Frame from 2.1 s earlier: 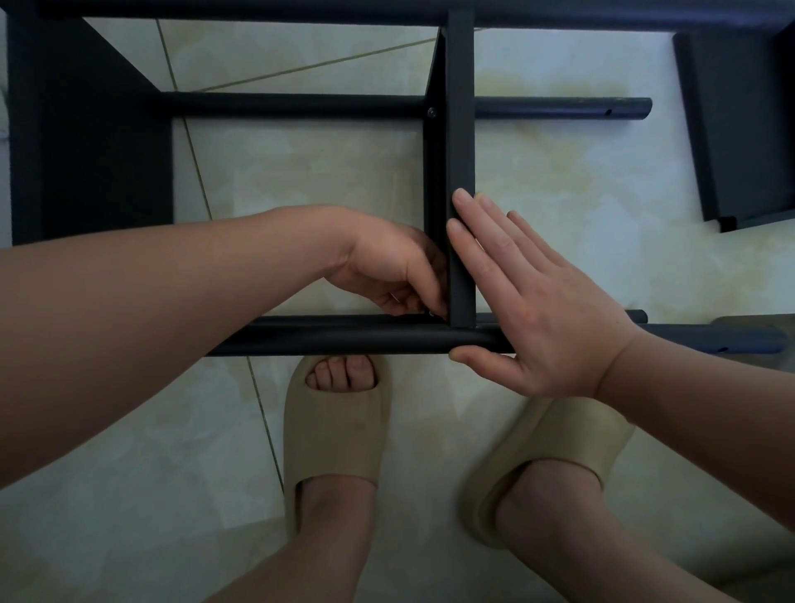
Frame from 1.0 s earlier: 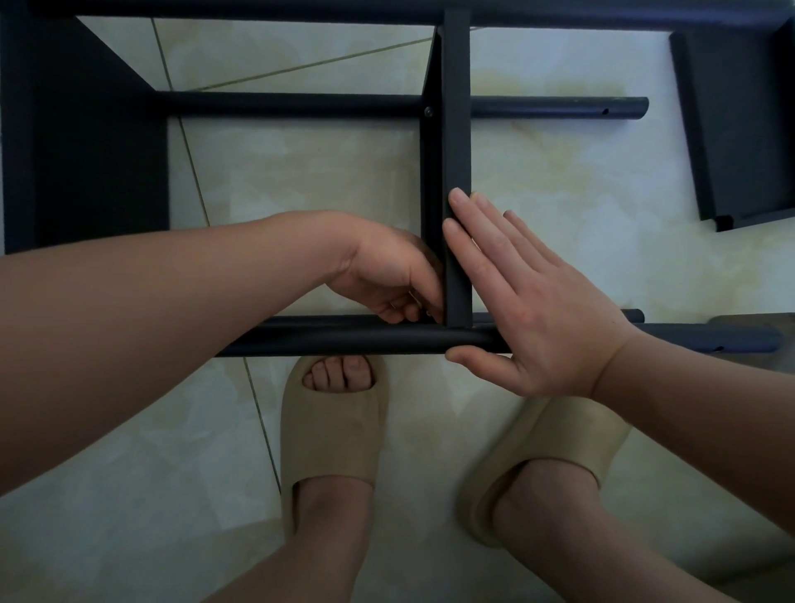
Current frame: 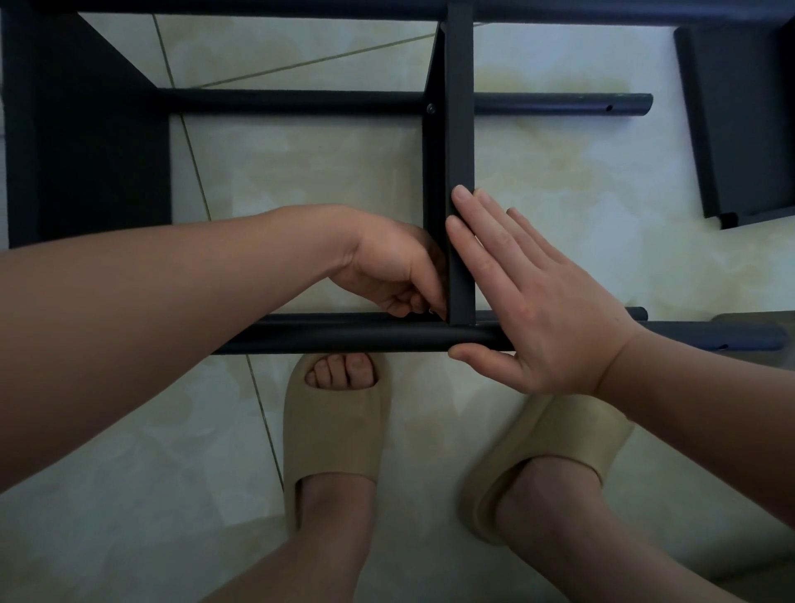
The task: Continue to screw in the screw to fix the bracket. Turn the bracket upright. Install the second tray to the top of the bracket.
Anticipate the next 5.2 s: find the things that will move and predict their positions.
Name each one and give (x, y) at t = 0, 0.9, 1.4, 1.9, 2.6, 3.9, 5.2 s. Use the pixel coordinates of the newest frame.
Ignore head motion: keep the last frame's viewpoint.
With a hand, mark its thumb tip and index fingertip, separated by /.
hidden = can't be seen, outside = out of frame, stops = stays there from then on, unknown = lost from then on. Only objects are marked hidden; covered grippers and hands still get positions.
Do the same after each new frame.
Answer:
black metal shelf rack: (450, 168) (450, 168) (449, 173) (443, 180) (502, 23) outside outside
left hand: (437, 315)/(449, 311) (437, 315)/(443, 316) (403, 241)/(411, 243) (518, 47)/outside unknown
right hand: (448, 332)/(460, 215) (446, 332)/(459, 215) (452, 344)/(456, 214) (531, 326)/(513, 284) (762, 232)/(719, 200) unknown

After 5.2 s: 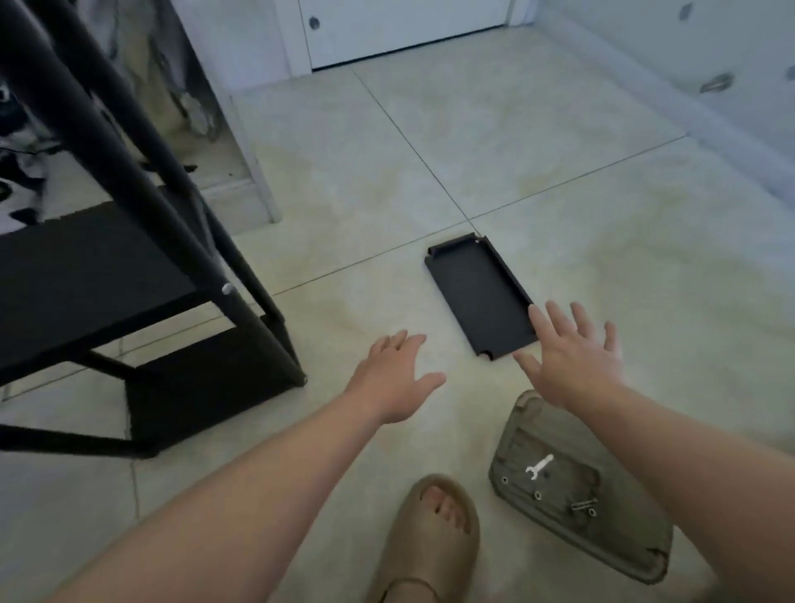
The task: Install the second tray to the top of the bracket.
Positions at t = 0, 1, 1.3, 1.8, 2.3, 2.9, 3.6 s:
black metal shelf rack: (106, 274) (106, 274) (106, 274) (106, 274) (106, 274) (106, 274) (83, 285)
black rectangular tray: (483, 296) (488, 300) (508, 283) hidden hidden hidden hidden
left hand: (441, 371)/(419, 330) (443, 309)/(446, 301) (433, 298)/(451, 292) unknown
right hand: (517, 344)/(534, 300) (518, 305)/(517, 317) (565, 284)/(558, 295) unknown

